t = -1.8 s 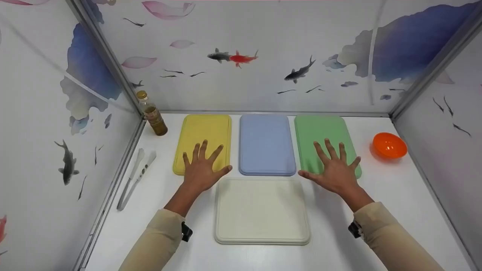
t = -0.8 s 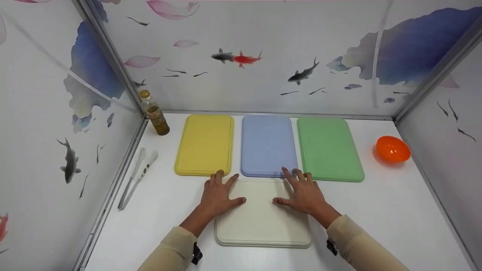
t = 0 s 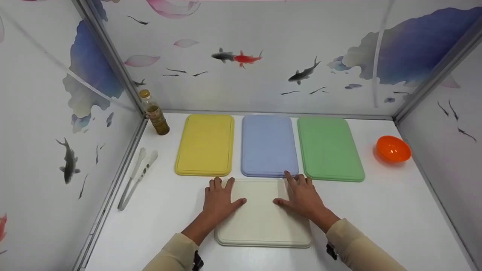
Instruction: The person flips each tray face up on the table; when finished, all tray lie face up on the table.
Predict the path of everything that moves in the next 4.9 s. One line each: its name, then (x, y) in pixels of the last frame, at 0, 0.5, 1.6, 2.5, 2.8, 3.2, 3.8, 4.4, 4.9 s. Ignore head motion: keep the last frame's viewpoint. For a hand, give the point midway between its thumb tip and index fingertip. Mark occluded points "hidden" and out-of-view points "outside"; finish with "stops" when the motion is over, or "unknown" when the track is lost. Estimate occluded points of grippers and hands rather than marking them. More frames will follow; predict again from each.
cream tray: (263, 212) (263, 213) (259, 203) (258, 195) (258, 192) (260, 190) (265, 188) (269, 187) (272, 186)
left hand: (243, 189) (241, 185) (234, 166) (238, 152) (240, 150) (244, 149) (258, 145) (267, 145) (272, 147)
right hand: (283, 186) (285, 188) (284, 185) (280, 183) (279, 183) (276, 182) (274, 180) (275, 172) (275, 145)

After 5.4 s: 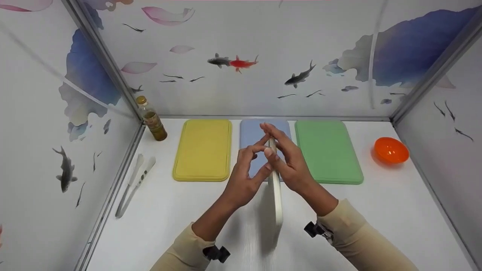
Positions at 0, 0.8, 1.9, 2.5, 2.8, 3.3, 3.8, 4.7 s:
cream tray: (275, 191) (281, 192) (285, 195) (286, 191) (285, 191) (279, 190) (275, 194) (269, 209)
left hand: (275, 159) (285, 164) (284, 178) (278, 175) (275, 175) (267, 175) (263, 175) (258, 187)
right hand: (270, 138) (276, 142) (289, 151) (307, 149) (311, 149) (303, 149) (299, 163) (300, 186)

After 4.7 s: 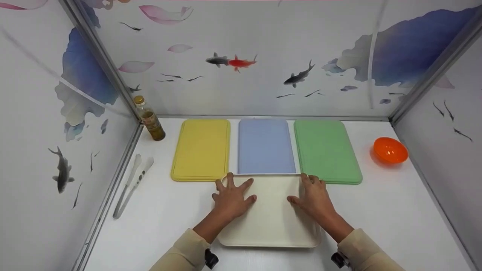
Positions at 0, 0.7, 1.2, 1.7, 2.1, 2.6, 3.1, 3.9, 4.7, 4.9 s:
left hand: (257, 187) (257, 195) (256, 196) (255, 196) (250, 192) (230, 176) (202, 164) (190, 157) (183, 151) (182, 150)
right hand: (298, 186) (297, 195) (297, 195) (296, 194) (293, 190) (266, 174) (236, 170) (222, 171) stops

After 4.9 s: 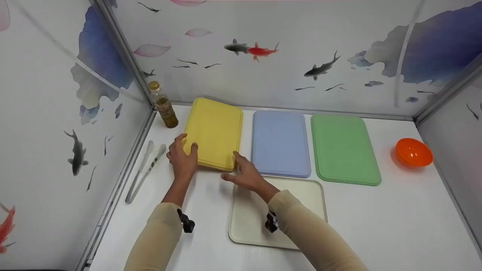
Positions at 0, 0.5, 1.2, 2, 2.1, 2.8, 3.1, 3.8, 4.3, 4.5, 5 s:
yellow tray: (213, 134) (210, 129) (214, 122) (221, 116) (222, 116) (226, 116) (228, 117) (232, 118) (235, 117) (235, 114) (232, 113)
left hand: (195, 140) (193, 134) (205, 132) (213, 134) (215, 133) (218, 132) (226, 131) (234, 139) stops
right hand: (232, 163) (229, 162) (228, 157) (220, 123) (218, 121) (221, 122) (224, 121) (231, 121) (236, 122) (240, 120) (244, 120)

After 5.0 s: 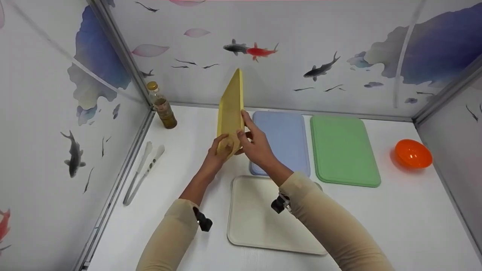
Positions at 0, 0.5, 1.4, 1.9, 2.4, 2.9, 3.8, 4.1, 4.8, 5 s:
yellow tray: (231, 114) (225, 117) (223, 127) (217, 134) (214, 137) stops
left hand: (234, 139) (230, 140) (219, 140) (207, 136) (203, 136) (202, 138) (206, 143) (211, 140) (255, 144) (262, 150)
right hand: (243, 121) (245, 124) (235, 147) (231, 153) (228, 154) (228, 157) (230, 158) (240, 153) (287, 153) (293, 156)

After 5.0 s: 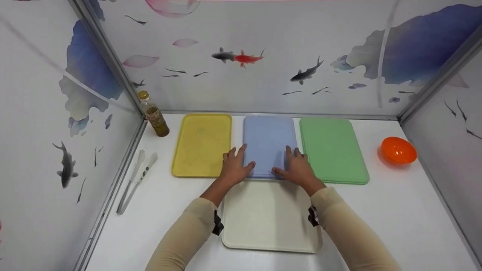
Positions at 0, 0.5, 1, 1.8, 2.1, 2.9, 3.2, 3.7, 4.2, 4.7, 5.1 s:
blue tray: (270, 147) (270, 147) (271, 147) (269, 143) (267, 139) (264, 129) (264, 127) (265, 126) (269, 123) (272, 118) (276, 117)
left hand: (254, 154) (258, 166) (261, 163) (258, 154) (258, 149) (257, 136) (259, 135) (263, 133) (268, 132) (271, 129) (274, 129)
right hand: (284, 158) (286, 163) (286, 165) (284, 164) (282, 163) (273, 159) (271, 156) (271, 156) (272, 142) (274, 125) (277, 126)

